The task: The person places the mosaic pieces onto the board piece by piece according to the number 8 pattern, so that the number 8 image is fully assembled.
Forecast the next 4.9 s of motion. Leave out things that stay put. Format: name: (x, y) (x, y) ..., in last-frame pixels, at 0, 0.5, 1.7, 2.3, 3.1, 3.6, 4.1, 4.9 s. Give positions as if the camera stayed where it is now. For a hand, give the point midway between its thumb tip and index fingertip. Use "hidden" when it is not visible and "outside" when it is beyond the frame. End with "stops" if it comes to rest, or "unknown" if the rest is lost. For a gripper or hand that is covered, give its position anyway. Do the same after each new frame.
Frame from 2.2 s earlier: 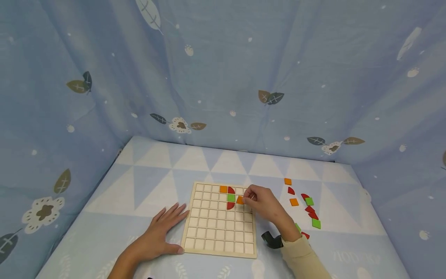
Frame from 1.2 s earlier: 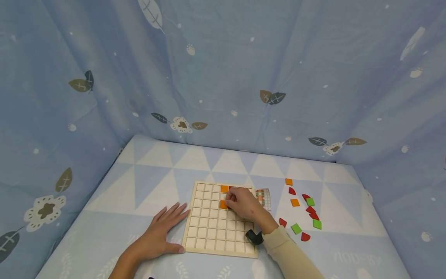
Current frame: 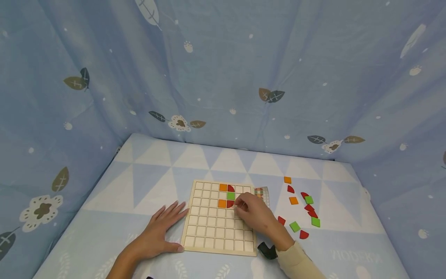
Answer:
red quarter-circle tile: (312, 214) (312, 214) (312, 212) (309, 211) (308, 211) (306, 209) (277, 199) (220, 198)
right hand: (234, 208) (258, 211) (312, 215) (309, 213) (309, 215) (306, 212) (278, 200) (220, 196)

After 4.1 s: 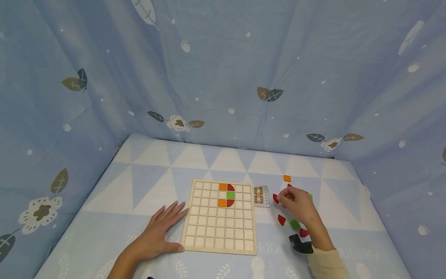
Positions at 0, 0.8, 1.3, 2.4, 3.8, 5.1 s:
red quarter-circle tile: (276, 198) (220, 197) (214, 201) stops
right hand: (278, 199) (219, 196) (212, 199) (211, 202) (301, 214) (311, 224)

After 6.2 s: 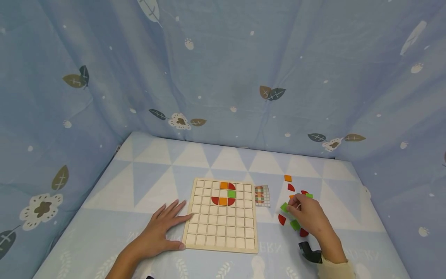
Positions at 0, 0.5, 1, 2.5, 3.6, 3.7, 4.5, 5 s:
green square tile: (285, 207) (249, 189) (222, 187) (216, 193) stops
right hand: (287, 209) (250, 190) (220, 186) (216, 190) (279, 189) (285, 188) (291, 190) (291, 191)

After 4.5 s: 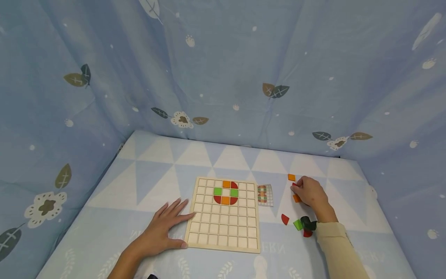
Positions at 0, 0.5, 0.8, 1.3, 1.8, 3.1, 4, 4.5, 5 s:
red quarter-circle tile: (294, 187) (294, 187) (293, 187) (269, 175) (229, 175) (218, 183) stops
right hand: (294, 189) (294, 190) (294, 190) (270, 176) (229, 175) (216, 182) (236, 187) (268, 195) (286, 213)

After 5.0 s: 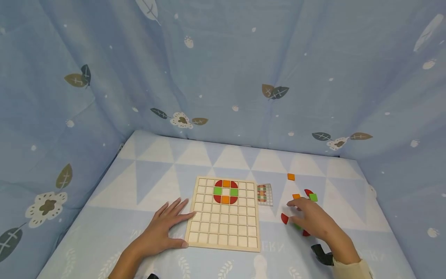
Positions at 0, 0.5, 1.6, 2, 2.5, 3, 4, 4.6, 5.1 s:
orange square tile: (296, 196) (296, 196) (296, 196) (296, 196) (296, 196) (297, 198) (294, 202) (265, 195) (231, 204)
right hand: (286, 214) (283, 220) (282, 222) (286, 223) (292, 217) (295, 200) (296, 205) (267, 197) (232, 204)

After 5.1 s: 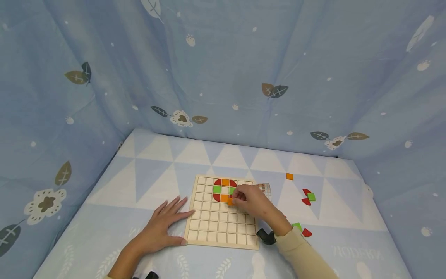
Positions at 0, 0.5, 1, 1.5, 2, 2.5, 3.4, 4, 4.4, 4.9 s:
orange square tile: (231, 202) (223, 207) stops
red quarter-circle tile: (282, 217) (282, 217) (282, 217) (282, 217) (282, 216) (281, 214) (284, 211) (287, 213) (278, 208) (251, 206)
right hand: (231, 202) (222, 205) (222, 207) (240, 208) (275, 214) (279, 220) (286, 217) (290, 218) (280, 213) (254, 208)

